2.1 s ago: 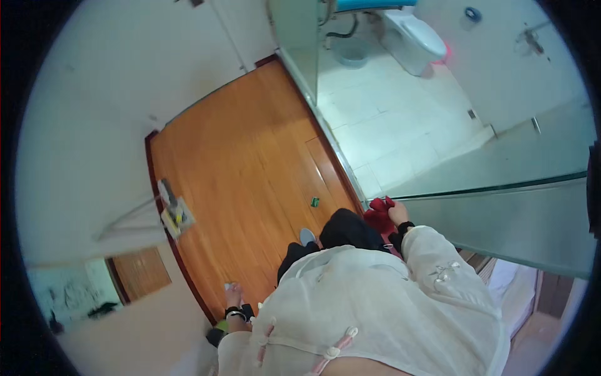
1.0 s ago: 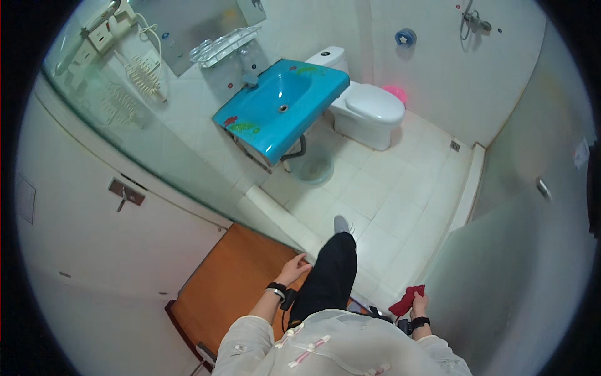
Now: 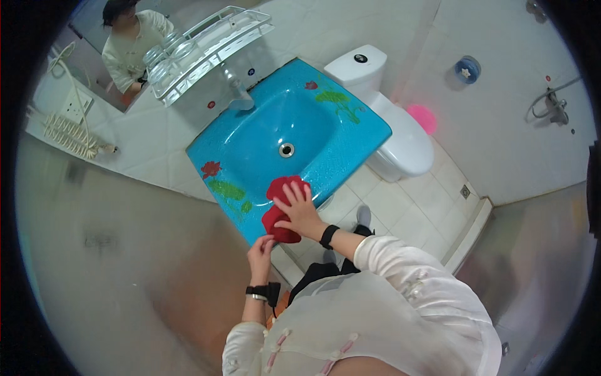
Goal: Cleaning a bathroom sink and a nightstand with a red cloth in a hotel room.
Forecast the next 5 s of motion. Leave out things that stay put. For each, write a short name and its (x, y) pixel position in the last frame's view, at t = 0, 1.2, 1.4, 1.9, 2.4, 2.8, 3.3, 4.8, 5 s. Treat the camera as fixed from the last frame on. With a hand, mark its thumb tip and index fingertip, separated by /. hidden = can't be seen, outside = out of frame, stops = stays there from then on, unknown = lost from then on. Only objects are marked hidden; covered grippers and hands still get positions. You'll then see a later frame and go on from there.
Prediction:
red cloth: (284, 207) (282, 81) (268, 90) (248, 132) (215, 131) (205, 178) (279, 217) (313, 150) (271, 144)
left hand: (272, 243)/(270, 236) (264, 225)/(230, 245) (265, 222)/(231, 243) unknown
right hand: (279, 222)/(277, 198) (276, 83)/(283, 70) (263, 92)/(269, 79) (248, 122)/(254, 124) (208, 141)/(211, 132) (216, 188)/(208, 180) (297, 217)/(285, 217) (322, 143)/(314, 134) (277, 134)/(263, 119)

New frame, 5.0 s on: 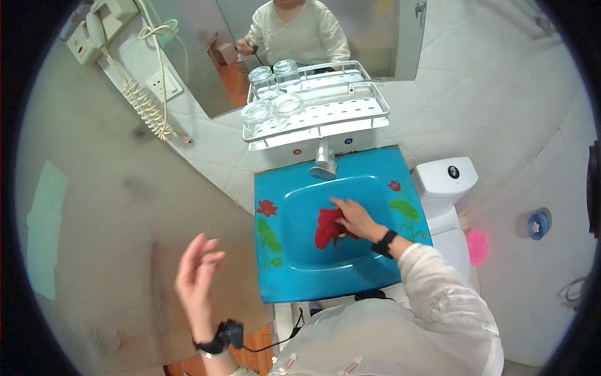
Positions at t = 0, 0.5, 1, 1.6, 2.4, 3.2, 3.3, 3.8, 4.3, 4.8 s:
red cloth: (329, 227) (309, 187) (349, 207) (334, 220) (328, 212) (317, 205) (314, 201) (328, 203) (331, 204) (326, 212)
left hand: (207, 269)/(196, 243) (306, 254)/(298, 243) (327, 229)/(310, 216) (332, 229)/(325, 224) (321, 205)/(313, 194) (304, 189)/(309, 189) (298, 194)/(304, 195) (311, 184)/(332, 191) (319, 195)/(333, 205) (316, 187)/(329, 191)
right hand: (339, 220)/(335, 200) (319, 183)/(317, 170) (347, 202)/(341, 184) (338, 211)/(339, 202) (342, 198)/(339, 201) (341, 195)/(329, 207) (344, 186)/(337, 193) (331, 207)/(333, 201) (344, 169)/(346, 170) (330, 202)/(331, 196)

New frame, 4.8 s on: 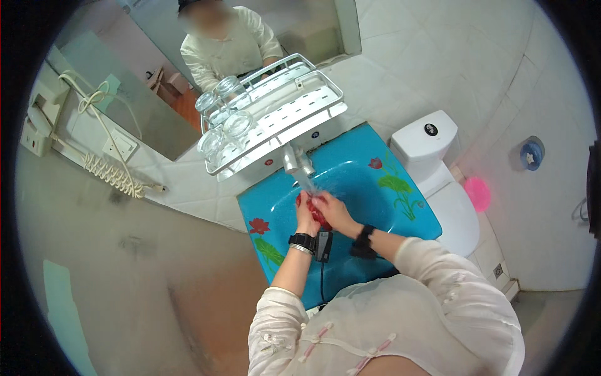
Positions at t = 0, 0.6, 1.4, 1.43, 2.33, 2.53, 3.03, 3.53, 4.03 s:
left hand: (298, 191)/(312, 190) (289, 194)/(307, 194) (290, 192)/(309, 195) (291, 192)/(309, 196) (303, 192)/(307, 192) (310, 199)/(308, 199) (308, 205)/(304, 201) (314, 214)/(307, 211) (296, 204)/(300, 200)
right hand: (315, 203)/(314, 196) (312, 213)/(309, 205) (308, 214)/(306, 208) (309, 217)/(307, 212) (314, 194)/(317, 193) (325, 183)/(328, 183) (319, 223)/(317, 205) (315, 205)/(322, 212) (323, 207)/(324, 211)

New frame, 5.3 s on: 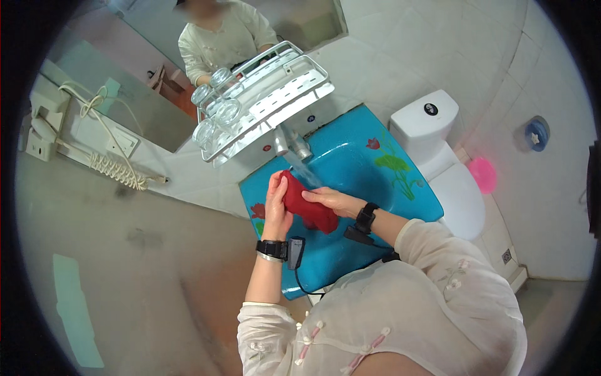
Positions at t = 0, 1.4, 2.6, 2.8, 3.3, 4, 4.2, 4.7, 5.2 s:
red cloth: (307, 206) (308, 186) (319, 191) (307, 188) (320, 203) (296, 221) (296, 222) (300, 212) (299, 208)
left hand: (284, 177)/(287, 171) (289, 169)/(302, 171) (287, 174)/(308, 173) (293, 169)/(305, 171) (311, 199)/(310, 202) (279, 217)/(276, 218) (278, 220)/(278, 221) (283, 207)/(280, 209) (282, 202)/(280, 206)
right hand: (304, 193)/(300, 204) (304, 186)/(306, 182) (309, 165)/(306, 168) (308, 182)/(310, 179) (313, 187)/(312, 181) (301, 163)/(297, 157) (298, 165)/(298, 159) (307, 161)/(306, 157) (303, 160)/(303, 155)

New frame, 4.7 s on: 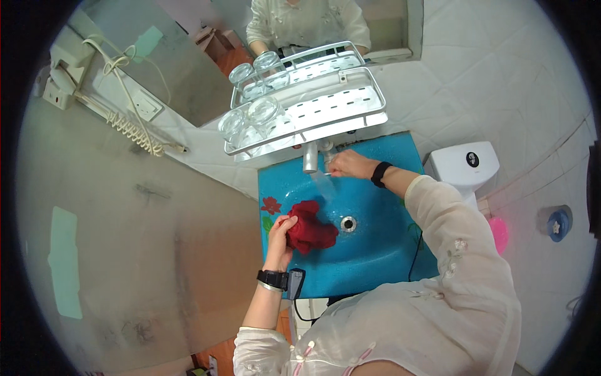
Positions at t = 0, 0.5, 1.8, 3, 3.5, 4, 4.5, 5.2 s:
red cloth: (309, 228) (310, 225) (339, 204) (331, 211) (328, 213) (340, 199) (330, 215) (313, 237)
left hand: (295, 219)/(291, 218) (295, 213)/(292, 216) (322, 204)/(333, 205) (324, 195)/(335, 194) (316, 186)/(337, 195) (319, 199)/(336, 200) (321, 191)/(330, 192) (298, 223)/(300, 222)
right hand: (333, 175)/(334, 170) (330, 172)/(332, 168) (342, 185)/(346, 181) (333, 190)/(339, 193) (325, 225)/(323, 215) (355, 156)/(357, 157) (328, 201)/(330, 199) (330, 178)/(332, 173)

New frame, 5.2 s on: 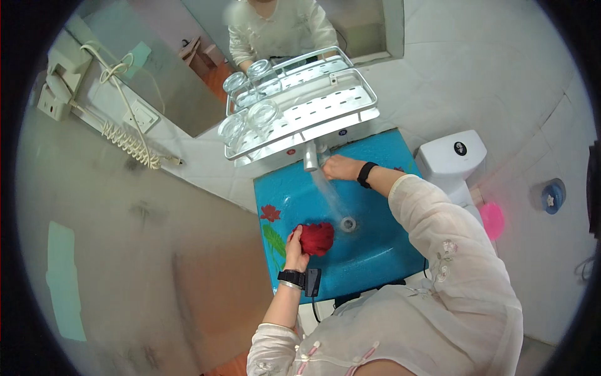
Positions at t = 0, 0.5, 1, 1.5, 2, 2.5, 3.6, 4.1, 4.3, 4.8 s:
red cloth: (316, 239) (320, 235) (331, 208) (331, 208) (339, 196) (327, 204) (336, 197) (324, 215) (321, 212) (332, 200)
left hand: (299, 226)/(300, 226) (305, 223)/(304, 222) (312, 195)/(313, 195) (306, 184)/(324, 185) (322, 196)/(341, 200) (318, 188)/(328, 187) (317, 202)/(318, 201) (316, 202)/(325, 197) (310, 202)/(322, 197) (308, 210)/(326, 206)
right hand: (327, 179)/(328, 174) (321, 175)/(326, 169) (331, 185)/(327, 193) (336, 200)/(331, 195) (339, 153)/(344, 152) (323, 181)/(330, 181) (337, 161)/(338, 164) (334, 187)/(329, 182) (349, 181)/(353, 185) (333, 168)/(334, 169)

